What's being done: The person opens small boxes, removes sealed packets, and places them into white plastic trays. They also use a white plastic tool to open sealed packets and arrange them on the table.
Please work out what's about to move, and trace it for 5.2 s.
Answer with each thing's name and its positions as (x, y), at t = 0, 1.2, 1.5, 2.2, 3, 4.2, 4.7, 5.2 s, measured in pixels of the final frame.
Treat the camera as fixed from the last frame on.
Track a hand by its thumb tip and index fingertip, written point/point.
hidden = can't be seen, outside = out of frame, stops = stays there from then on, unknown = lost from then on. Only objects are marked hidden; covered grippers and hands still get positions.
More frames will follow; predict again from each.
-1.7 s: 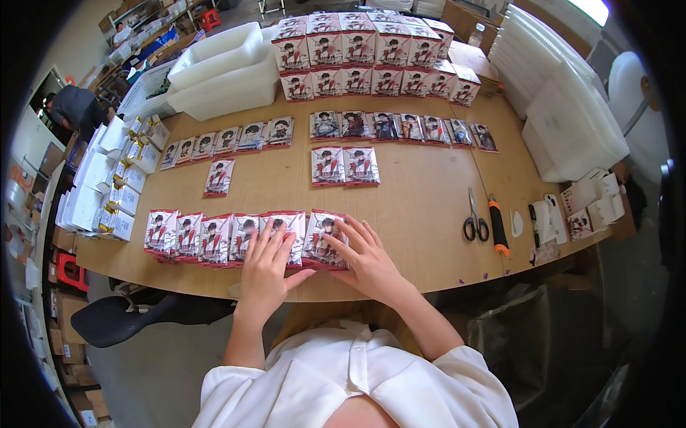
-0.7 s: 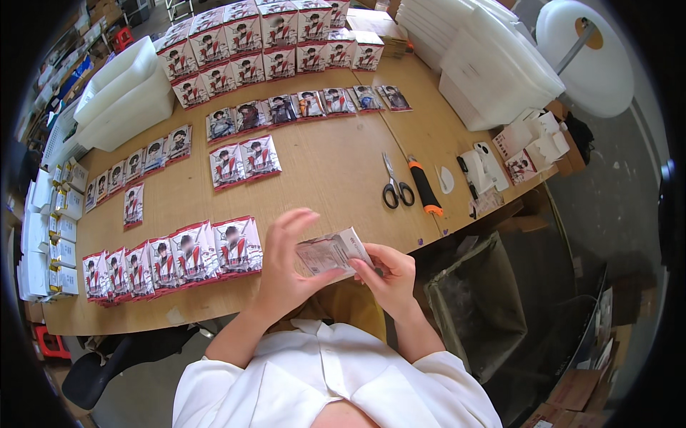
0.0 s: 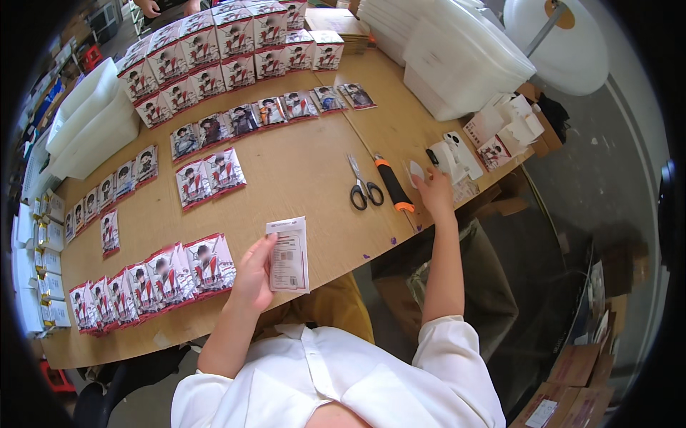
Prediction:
red and white foil card packet: (287, 255) (256, 274) (254, 277) (248, 291) (263, 296) (306, 314) stops
white plastic opener tool: (417, 173) (316, 251) (313, 255) (304, 275) (310, 276) (308, 288) (309, 282) (307, 279)
left hand: (272, 237)/(281, 233) (269, 278)/(251, 252) (269, 284)/(249, 257) (260, 304)/(245, 276) (285, 299)/(255, 287) (315, 318)/(323, 311) (317, 312)/(329, 304) (317, 310)/(330, 302)
right hand: (414, 177)/(428, 170) (333, 256)/(319, 231) (333, 260)/(320, 238) (313, 275)/(310, 269) (316, 281)/(318, 263) (305, 282)/(324, 284) (307, 278)/(321, 278) (309, 283)/(315, 276)

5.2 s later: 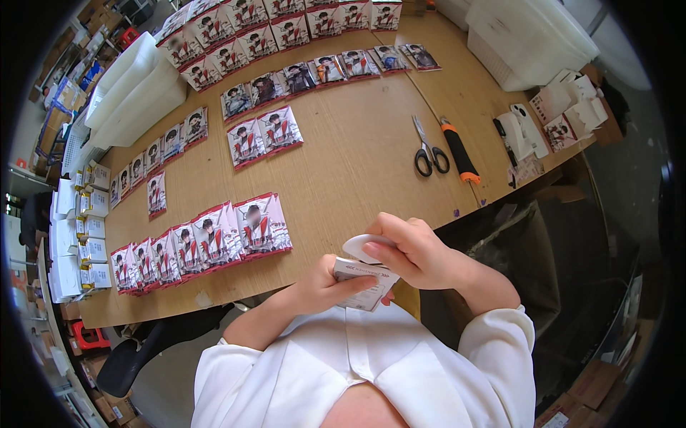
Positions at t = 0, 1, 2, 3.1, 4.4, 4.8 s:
red and white foil card packet: (364, 284) (358, 289) (367, 300) (325, 274) (305, 228) (329, 244)
white plastic opener tool: (367, 248) (368, 259) (392, 277) (407, 231) (371, 238) (371, 236)
left hand: (372, 280)/(386, 273) (365, 293)/(373, 294) (353, 312)/(392, 282) (304, 266)/(365, 254) (330, 244)/(287, 191) (351, 264)/(313, 213)
right hand: (367, 252)/(374, 244) (371, 266)/(377, 257) (412, 279)/(412, 266) (418, 228)/(421, 220) (371, 239)/(378, 240) (370, 238)/(376, 238)

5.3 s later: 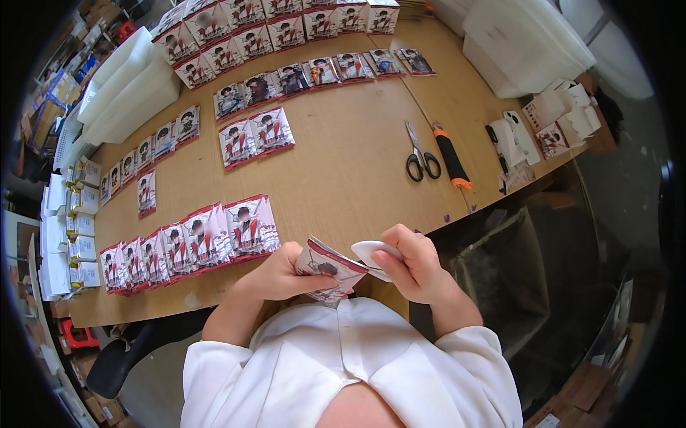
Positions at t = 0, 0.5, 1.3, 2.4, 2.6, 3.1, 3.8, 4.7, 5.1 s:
red and white foil card packet: (330, 272) (352, 288) (335, 263) (339, 249) (336, 246) (345, 264) (333, 233) stops
white plastic opener tool: (375, 257) (370, 256) (482, 166) stops
illustrated character card: hidden hidden hidden hidden (366, 240) (371, 230) (333, 243) stops
left hand: (330, 288)/(340, 276) (349, 302)/(358, 292) (347, 300)/(340, 229) (346, 261)/(340, 225) (346, 261)/(331, 222) (343, 270)/(355, 249) (295, 226)/(348, 219) (310, 227)/(350, 220) (309, 227)/(349, 220)
right hand: (372, 254)/(383, 253) (374, 256)/(384, 252) (490, 161)/(494, 165) (365, 247)/(366, 240) (377, 237)/(377, 230) (381, 227)/(376, 215) (346, 278)/(336, 271) (338, 278)/(384, 212) (337, 275)/(379, 213)

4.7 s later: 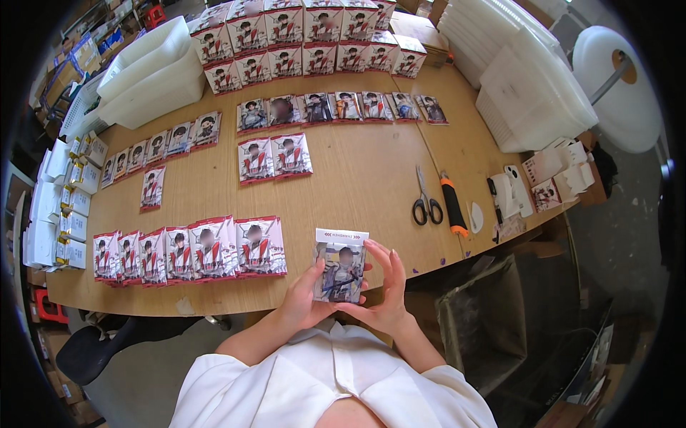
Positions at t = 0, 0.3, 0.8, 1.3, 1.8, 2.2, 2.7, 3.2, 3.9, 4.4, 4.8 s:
red and white foil card packet: (341, 262) (340, 262) (338, 263) (340, 265) (338, 261) (323, 251) (308, 259) (308, 270) (314, 266) (315, 256) (316, 253)
illustrated character card: (340, 272) (339, 272) (336, 271) (338, 272) (336, 268) (322, 260) (388, 252) (364, 273) (357, 278) (350, 262) (359, 254)
left hand: (319, 255)/(355, 253) (318, 255)/(354, 253) (303, 250)/(353, 250) (327, 284)/(351, 252) (332, 293)/(347, 249) (292, 246)/(335, 237) (312, 303)/(304, 230) (313, 290)/(304, 239) (317, 287)/(312, 236) (320, 278)/(306, 230) (320, 273)/(306, 228)
right hand: (338, 305)/(393, 250) (337, 302)/(388, 250) (334, 302)/(382, 250) (332, 302)/(379, 248) (330, 299)/(374, 245) (325, 293)/(372, 231) (426, 278)/(390, 207) (387, 321)/(379, 230) (384, 309)/(341, 250) (361, 266)/(343, 237) (377, 250)/(355, 236)

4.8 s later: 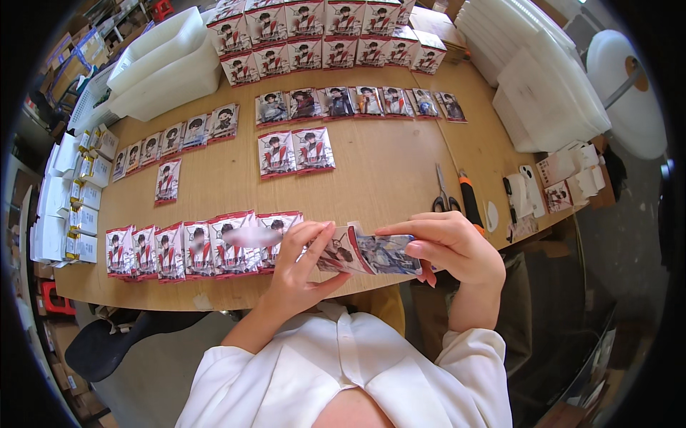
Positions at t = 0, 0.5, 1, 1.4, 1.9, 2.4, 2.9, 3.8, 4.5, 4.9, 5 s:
red and white foil card packet: (341, 249) (335, 260) (327, 265) (330, 248) (306, 209) (288, 157) (280, 158) (275, 156) stops
illustrated character card: (388, 254) (356, 279) (346, 284) hidden hidden hidden hidden hidden hidden hidden hidden
left hand: (343, 269)/(333, 225) (348, 269)/(320, 240) (354, 283)/(317, 250) (353, 267)/(314, 234) (327, 260)/(261, 217) (264, 294)/(252, 308) (270, 294)/(258, 303) (265, 286)/(260, 295) (260, 282)/(254, 291) (259, 283)/(255, 291) (266, 284)/(261, 290)
right hand: (406, 249)/(384, 236) (389, 320)/(387, 287) (352, 301)/(365, 275) (347, 261)/(347, 231) (322, 203)/(321, 172) (294, 146)/(289, 133) (281, 187)/(267, 154) (274, 180)/(262, 154) (298, 269)/(278, 205) (296, 271)/(289, 205) (301, 271)/(297, 208)

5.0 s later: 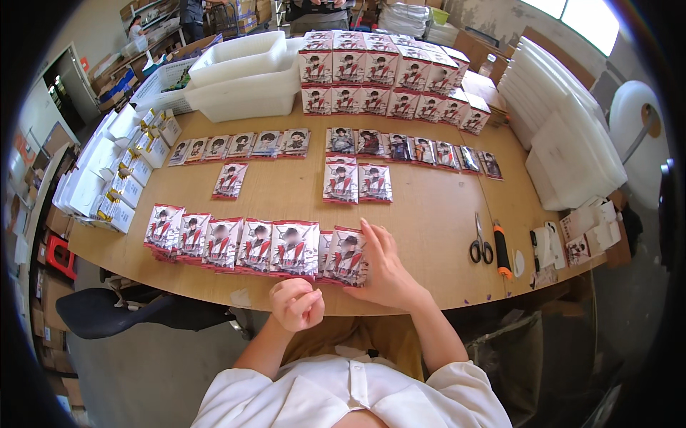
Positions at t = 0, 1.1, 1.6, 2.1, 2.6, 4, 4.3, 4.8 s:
white plastic opener tool: (519, 263) (520, 261) (474, 291) (456, 292) (458, 295) (448, 303) (446, 302) (457, 309)
red and white foil card packet: (347, 256) (398, 285) (395, 296) (394, 299) (393, 297) (399, 326) (405, 326) (411, 324)
left hand: (320, 289)/(319, 291) (397, 283)/(398, 272) (392, 287)/(400, 280) (393, 296)/(395, 283) (395, 302)/(392, 283) (410, 325)/(418, 322) (417, 323)/(424, 321) (414, 324)/(425, 323)
right hand: (351, 287)/(364, 225) (514, 265)/(524, 259) (475, 299)/(482, 270) (456, 301)/(455, 274) (457, 305)/(455, 278) (444, 309)/(443, 292) (444, 304)/(442, 291) (451, 301)/(446, 301)

